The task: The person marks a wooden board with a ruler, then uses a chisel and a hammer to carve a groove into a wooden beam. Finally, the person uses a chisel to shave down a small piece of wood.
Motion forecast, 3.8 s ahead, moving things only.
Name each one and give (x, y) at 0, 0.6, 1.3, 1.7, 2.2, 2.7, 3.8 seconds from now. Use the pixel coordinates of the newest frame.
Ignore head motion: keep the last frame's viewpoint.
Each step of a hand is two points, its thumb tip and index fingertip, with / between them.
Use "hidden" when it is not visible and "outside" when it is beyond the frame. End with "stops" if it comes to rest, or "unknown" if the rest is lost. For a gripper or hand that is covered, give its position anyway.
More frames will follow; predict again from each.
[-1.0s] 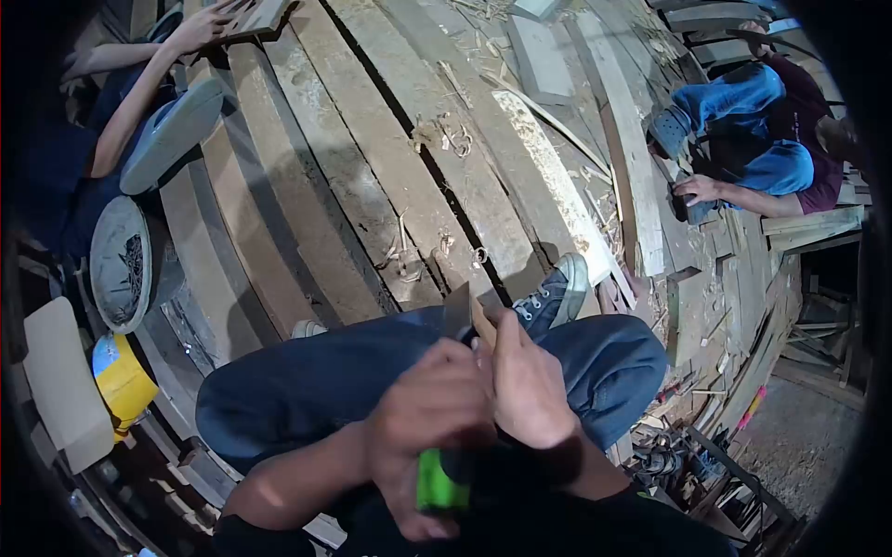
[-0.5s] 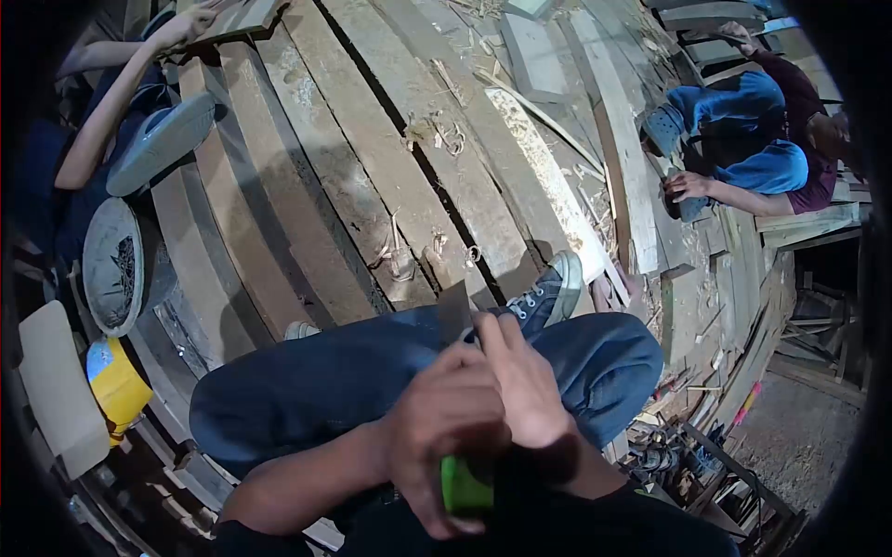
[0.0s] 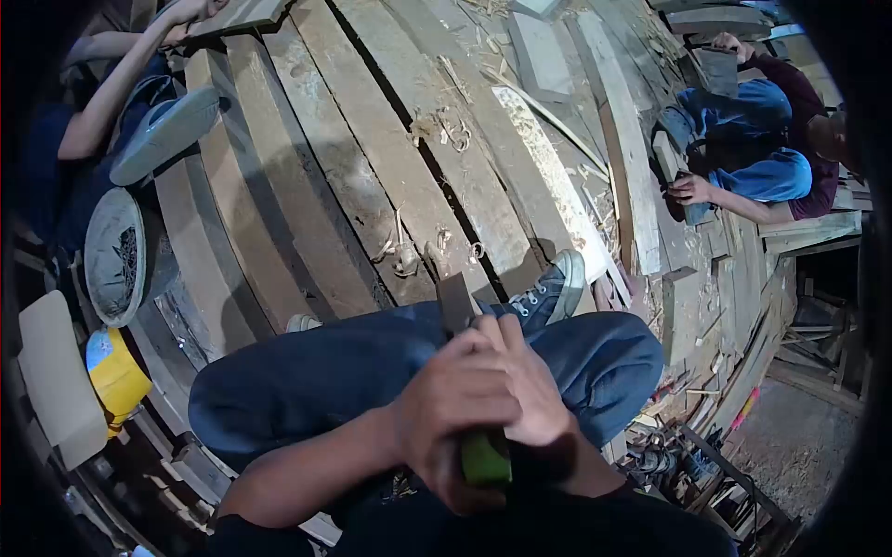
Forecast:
green-handled chisel: (482, 446) (479, 459) (464, 412) (478, 440) (476, 415) (466, 399) (479, 382)
small thin piece of wood: (477, 309) (476, 313) (472, 308) (480, 312) (477, 308) (474, 308) (466, 294)
left hand: (490, 500)/(495, 429) (483, 505)/(491, 435) (486, 487)/(491, 401) (495, 471)/(488, 398) (497, 460)/(489, 389) (496, 446)/(484, 376) (502, 419)/(494, 359)
right hand: (468, 392)/(465, 359) (475, 358)/(496, 325) (469, 365)/(487, 329) (472, 364)/(486, 329) (478, 367)/(476, 330) (480, 363)/(487, 328) (483, 374)/(478, 326)

